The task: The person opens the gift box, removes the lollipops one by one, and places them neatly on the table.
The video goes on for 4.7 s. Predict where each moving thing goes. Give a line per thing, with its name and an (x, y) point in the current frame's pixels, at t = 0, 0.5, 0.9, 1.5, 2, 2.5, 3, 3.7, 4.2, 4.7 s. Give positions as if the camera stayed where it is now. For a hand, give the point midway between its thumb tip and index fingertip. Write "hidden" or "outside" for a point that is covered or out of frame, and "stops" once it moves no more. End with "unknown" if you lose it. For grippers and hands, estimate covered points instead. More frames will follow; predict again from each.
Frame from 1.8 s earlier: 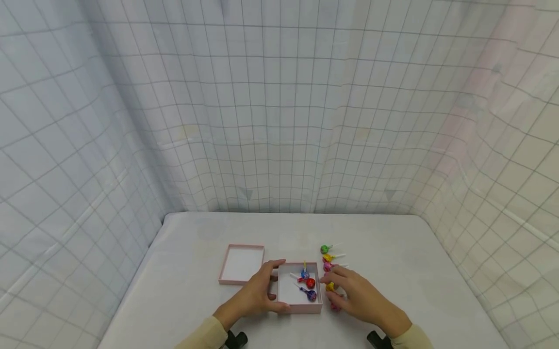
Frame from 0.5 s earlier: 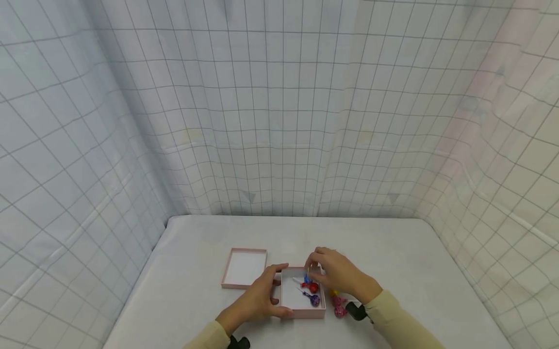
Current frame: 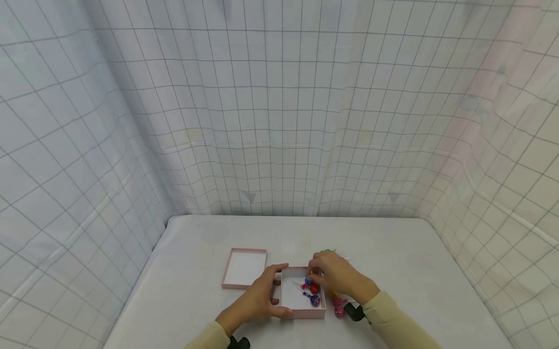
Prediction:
light blue lollipop with yellow stick: (308, 281) (307, 278) (311, 271) (324, 259) (338, 256) (353, 257) (357, 263) stops
right hand: (299, 279) (299, 271) (304, 265) (322, 258) (340, 257) (352, 256) (356, 261) (359, 262) (352, 259) (325, 269)

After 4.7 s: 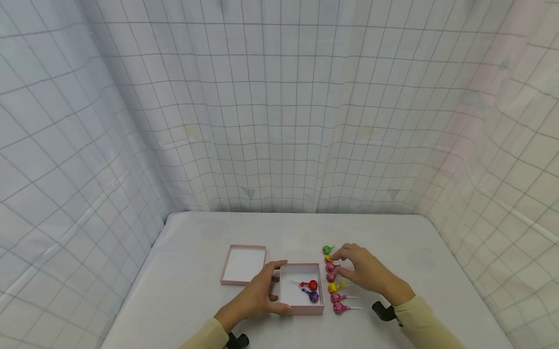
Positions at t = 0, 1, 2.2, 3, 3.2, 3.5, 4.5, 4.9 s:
red lollipop: (313, 285) hidden hidden (299, 284) (301, 283) (307, 278) (329, 265) (338, 262)
right hand: (324, 266) (296, 296) (292, 301) (292, 285) (295, 282) (303, 278) (325, 270) (333, 264)

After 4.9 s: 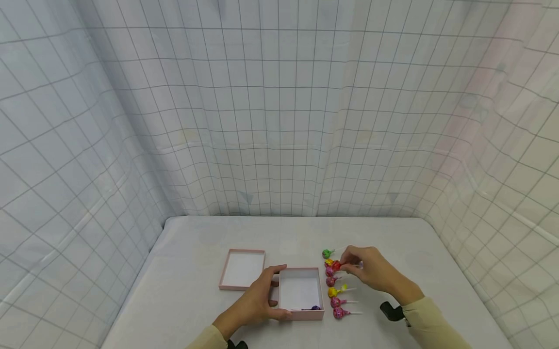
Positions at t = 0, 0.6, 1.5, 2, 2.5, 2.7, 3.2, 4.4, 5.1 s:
red lollipop: (337, 266) (353, 265) (362, 274) stops
right hand: (332, 267) (344, 266) (355, 274) (355, 275) (356, 275) (357, 274) (359, 273) (311, 283) (300, 296)

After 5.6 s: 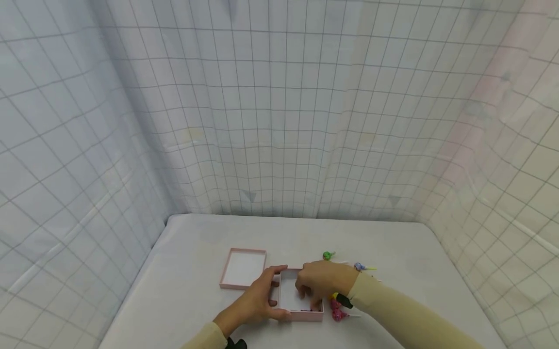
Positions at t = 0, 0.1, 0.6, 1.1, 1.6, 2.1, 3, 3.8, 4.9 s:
purple lollipop: (308, 309) (306, 310) (303, 305) (301, 301) (304, 296) (304, 292) (307, 284) (318, 279) (331, 281)
right hand: (298, 303) (296, 301) (289, 296) (291, 304) (292, 300) (292, 295) (295, 287) (307, 281) (322, 281)

